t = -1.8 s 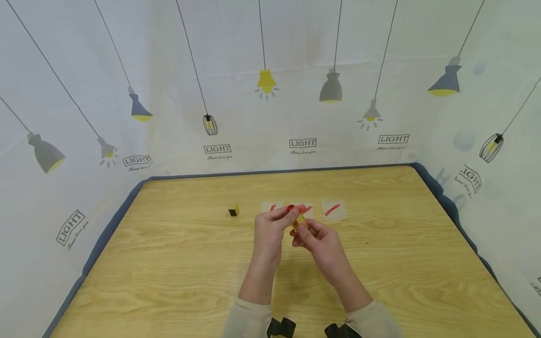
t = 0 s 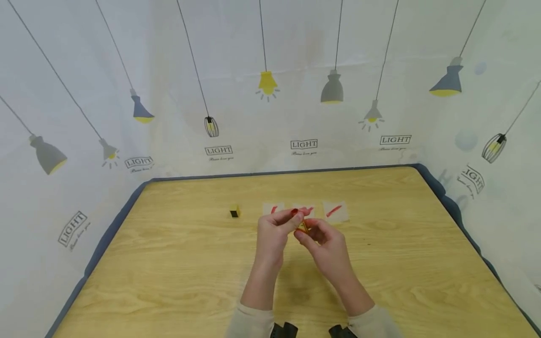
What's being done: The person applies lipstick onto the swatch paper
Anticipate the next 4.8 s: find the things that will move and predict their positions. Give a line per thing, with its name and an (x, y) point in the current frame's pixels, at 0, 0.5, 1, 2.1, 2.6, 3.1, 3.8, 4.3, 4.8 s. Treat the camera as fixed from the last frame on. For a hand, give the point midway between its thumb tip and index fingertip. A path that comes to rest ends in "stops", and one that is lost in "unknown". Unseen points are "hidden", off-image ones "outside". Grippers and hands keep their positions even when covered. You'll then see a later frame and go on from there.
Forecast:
gold lipstick tube: (302, 224) (309, 215) (313, 212) (312, 214) (312, 214) (312, 214) (309, 214) (309, 214) (305, 215)
black and gold lipstick cap: (235, 212) (235, 212) (235, 212) (234, 209) (234, 205) (240, 197) (261, 194) (270, 197) (280, 203)
left hand: (304, 208) (282, 195) (237, 192) (240, 205) (240, 202) (243, 190) (262, 189) (271, 192) (280, 200)
right hand: (297, 226) (306, 220) (309, 218) (308, 219) (309, 219) (308, 218) (306, 219) (306, 219) (308, 215)

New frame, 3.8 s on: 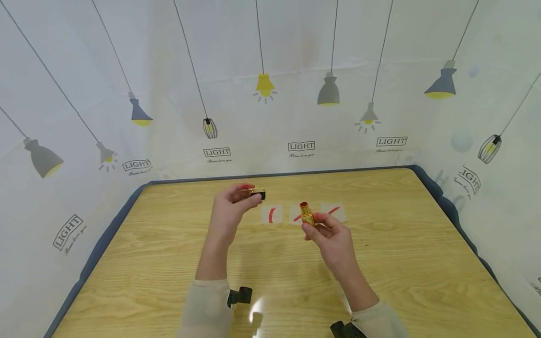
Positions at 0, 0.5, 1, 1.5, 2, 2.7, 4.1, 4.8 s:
gold lipstick tube: (307, 215) (307, 215) (303, 216) (303, 219) (299, 222) (299, 225) (304, 232) (305, 233)
black and gold lipstick cap: (258, 194) (267, 197) (277, 203) (287, 209) (290, 208) (292, 209) (302, 216) (303, 219)
left hand: (260, 190) (268, 193) (277, 201) (286, 205) (290, 200) (294, 203) (304, 208) (304, 210)

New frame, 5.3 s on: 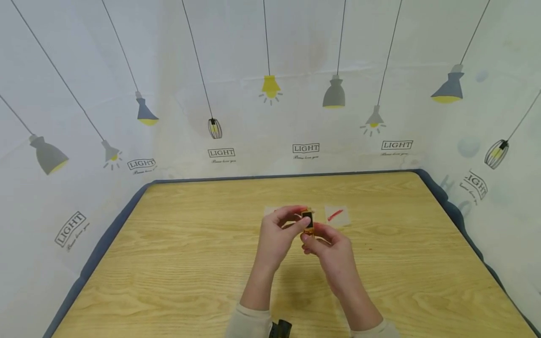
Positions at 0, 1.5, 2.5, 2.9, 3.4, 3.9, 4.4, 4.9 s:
gold lipstick tube: (309, 232) (325, 212) (339, 199) (348, 203) (357, 217) (363, 221) (373, 220) (378, 220)
black and gold lipstick cap: (308, 219) (324, 200) (339, 188) (348, 193) (358, 207) (366, 213) (378, 212) (383, 214)
left hand: (307, 211) (320, 192) (335, 182) (342, 186) (352, 202) (359, 206) (369, 212) (374, 213)
right hand: (304, 226) (324, 205) (338, 195) (346, 197) (354, 211) (361, 217) (371, 218) (376, 219)

